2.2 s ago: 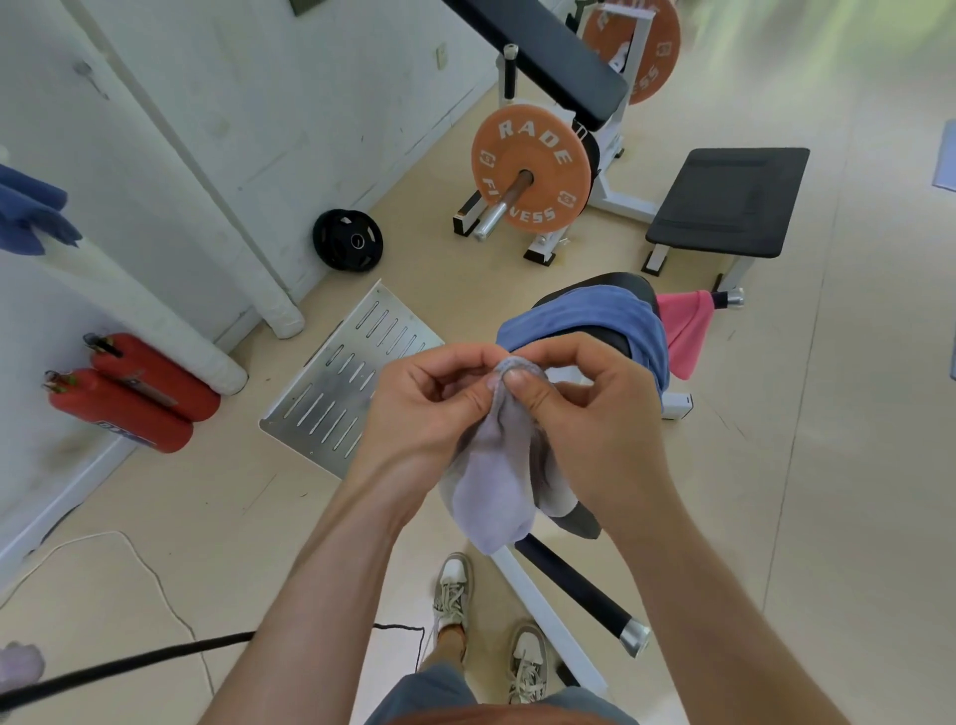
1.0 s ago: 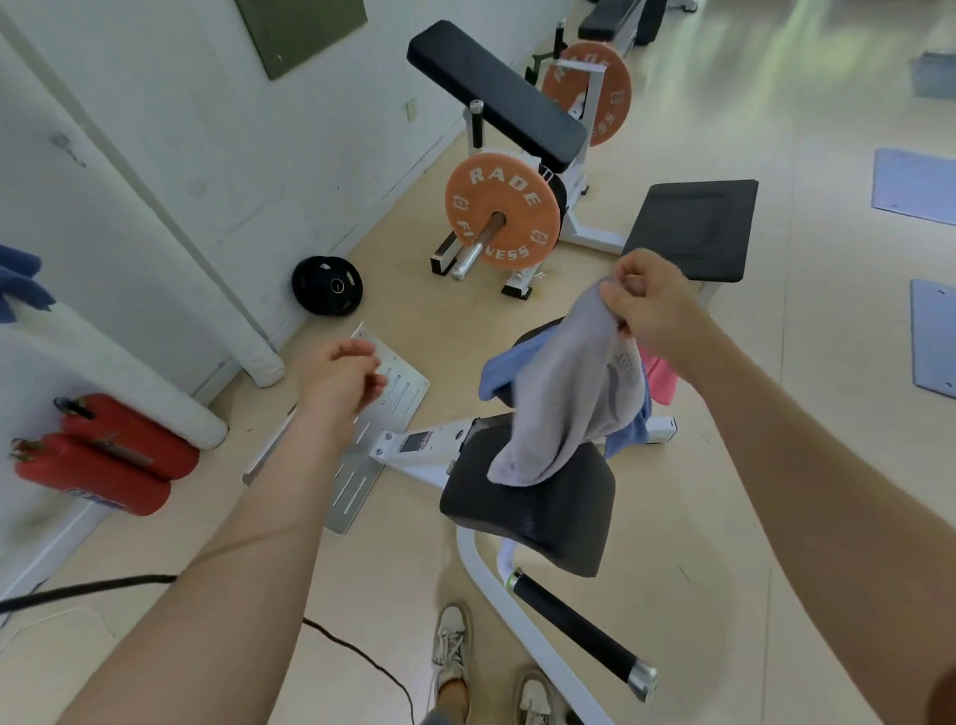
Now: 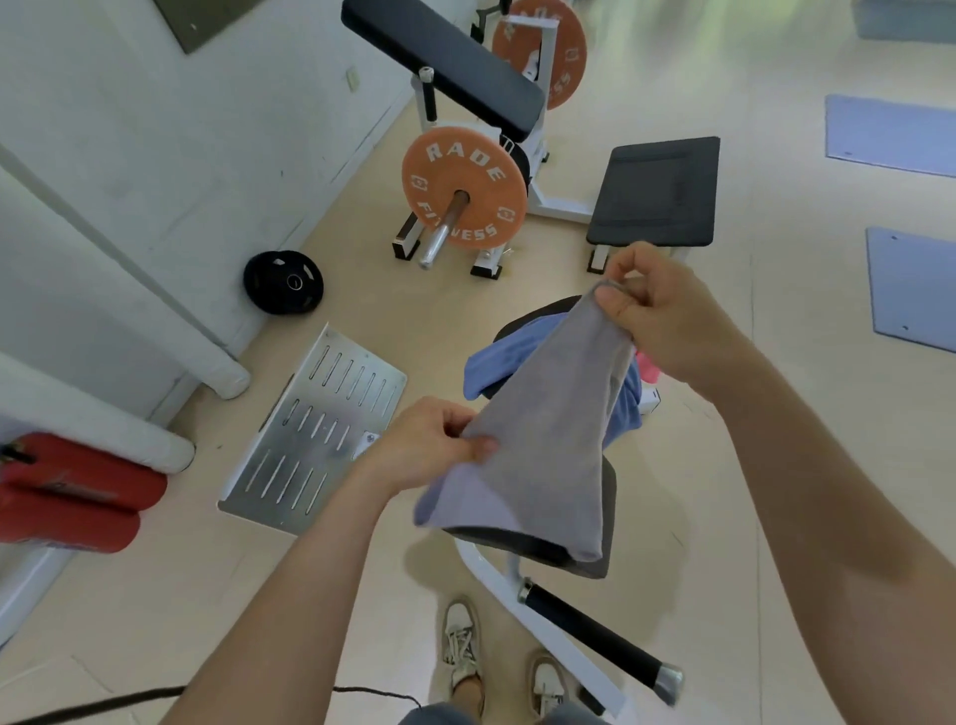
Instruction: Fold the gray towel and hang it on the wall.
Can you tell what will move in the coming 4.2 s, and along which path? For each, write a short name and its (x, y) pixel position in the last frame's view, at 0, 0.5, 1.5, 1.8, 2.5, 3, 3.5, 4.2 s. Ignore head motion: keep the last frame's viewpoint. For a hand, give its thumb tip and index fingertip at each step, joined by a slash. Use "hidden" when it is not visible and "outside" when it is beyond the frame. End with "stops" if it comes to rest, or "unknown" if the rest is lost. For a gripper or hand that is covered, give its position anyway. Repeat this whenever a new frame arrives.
light gray towel: (545, 426) (548, 370) (546, 516) (551, 551) (590, 610) (606, 632) (590, 620) (644, 587)
left hand: (494, 447)/(489, 453) (400, 425)/(440, 381) (402, 580)/(423, 566) (444, 621)/(430, 625) (562, 574)/(570, 558) (583, 565)/(600, 546) (577, 549)/(598, 561) (528, 521)/(514, 523)
right hand: (597, 285)/(604, 294) (739, 349)/(750, 348) (681, 589)/(671, 586) (670, 616)/(663, 640) (593, 573)/(588, 555) (611, 567)/(585, 556) (670, 553)/(631, 581) (690, 528)/(676, 496)

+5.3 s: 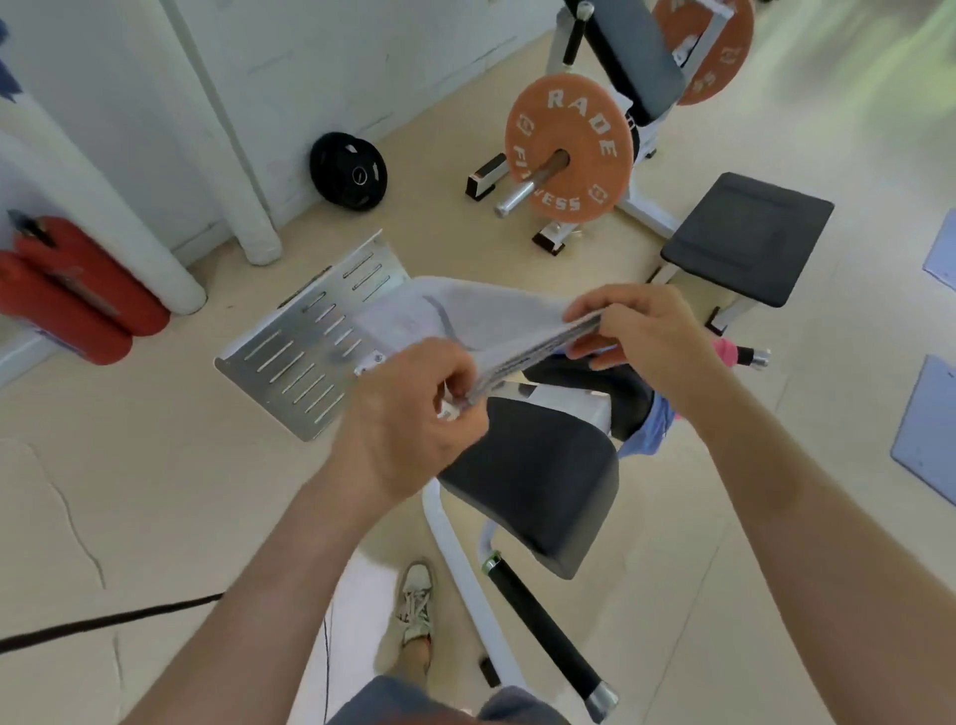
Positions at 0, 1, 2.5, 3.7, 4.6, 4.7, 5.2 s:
light gray towel: (485, 329) (554, 481) (528, 479) (560, 476) (741, 578) (739, 580) (755, 577)
left hand: (475, 404)/(462, 400) (478, 461)/(469, 453) (466, 431)/(459, 454) (465, 406)/(479, 410) (711, 491)/(736, 435) (712, 500)/(745, 465) (727, 580)/(712, 541)
right hand: (611, 319)/(565, 324) (574, 426)/(566, 404) (514, 418)/(506, 396) (666, 476)/(630, 472) (734, 524)/(702, 513) (731, 528)/(697, 517) (746, 532)/(708, 507)

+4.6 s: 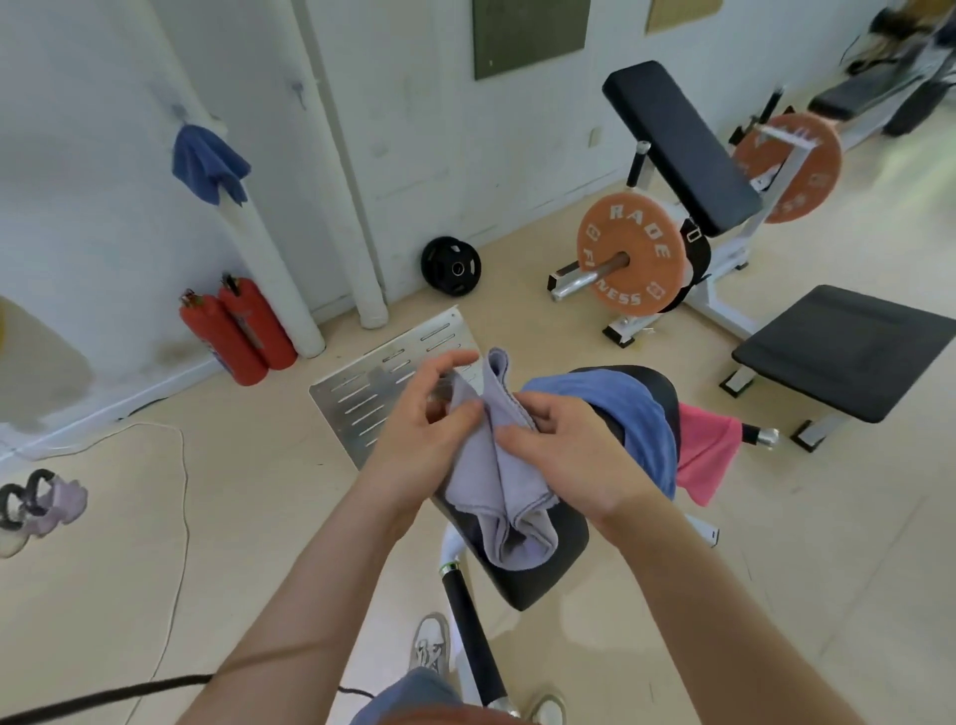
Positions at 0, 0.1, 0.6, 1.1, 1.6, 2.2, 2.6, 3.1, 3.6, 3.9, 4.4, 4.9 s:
light gray towel: (497, 471) (495, 471) (494, 459) (504, 472) (509, 468) (526, 433) (564, 428) (487, 495) (233, 465) outside outside outside
left hand: (481, 400)/(488, 355) (476, 403)/(491, 375) (453, 438)/(462, 422) (474, 426)/(471, 417) (492, 428)/(474, 416) (455, 419)/(485, 385) (500, 424)/(513, 397) (497, 428)/(488, 411) (165, 580)/(173, 533) outside outside outside
right hand: (497, 429)/(486, 425) (497, 434)/(483, 428) (497, 431)/(474, 408) (481, 410)/(463, 406) (489, 407)/(474, 415) (539, 401)/(498, 405) (598, 372)/(553, 378) (489, 439)/(435, 383) (234, 367)/(211, 367) outside outside outside

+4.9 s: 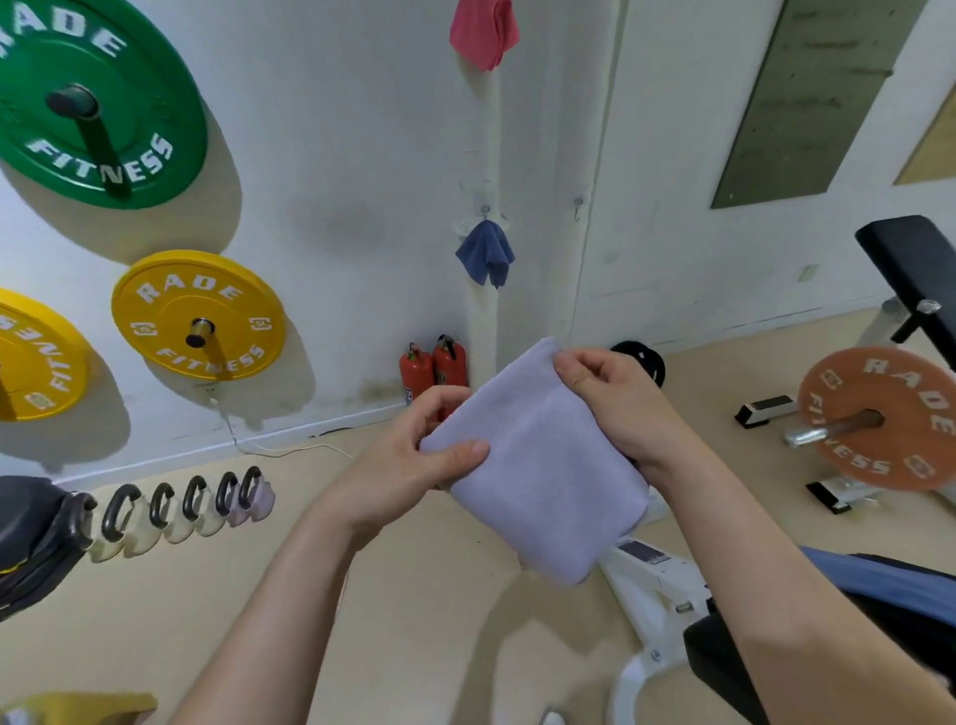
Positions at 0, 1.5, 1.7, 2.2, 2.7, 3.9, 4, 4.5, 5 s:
light gray towel: (541, 463) (576, 158) (593, 131) (571, 82) outside outside outside outside outside
left hand: (491, 450)/(491, 405) (595, 136)/(585, 125) (590, 109)/(593, 85) (565, 47)/(577, 43) outside outside outside outside outside
right hand: (548, 357)/(539, 392) (584, 131)/(584, 98) (601, 97)/(604, 83) (581, 45)/(579, 46) outside outside outside outside outside

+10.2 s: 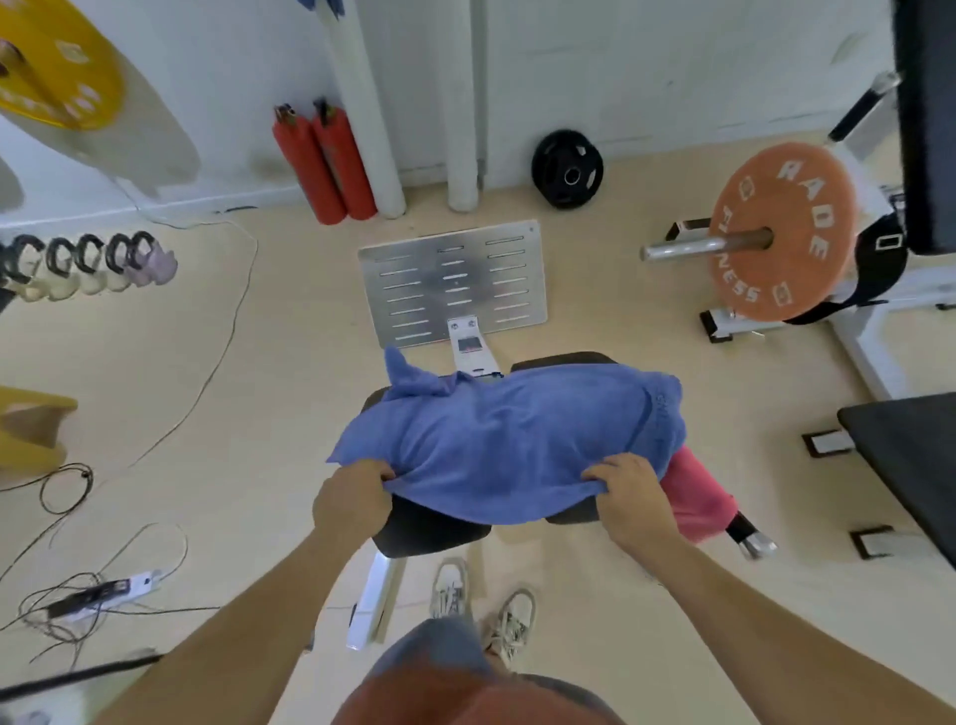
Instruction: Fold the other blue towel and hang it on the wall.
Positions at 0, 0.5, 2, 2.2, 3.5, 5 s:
blue towel: (511, 439) (514, 426) (487, 411) (484, 392) (483, 387) (443, 290)
left hand: (376, 492)/(397, 495) (356, 449)/(356, 449) (424, 353)/(452, 338) (478, 334)/(499, 316) (473, 325)/(485, 286) (430, 181)/(427, 156)
right hand: (607, 491)/(585, 494) (606, 448)/(601, 455) (550, 367)/(534, 352) (504, 357)/(495, 304) (481, 308)/(472, 301) (444, 193)/(418, 174)

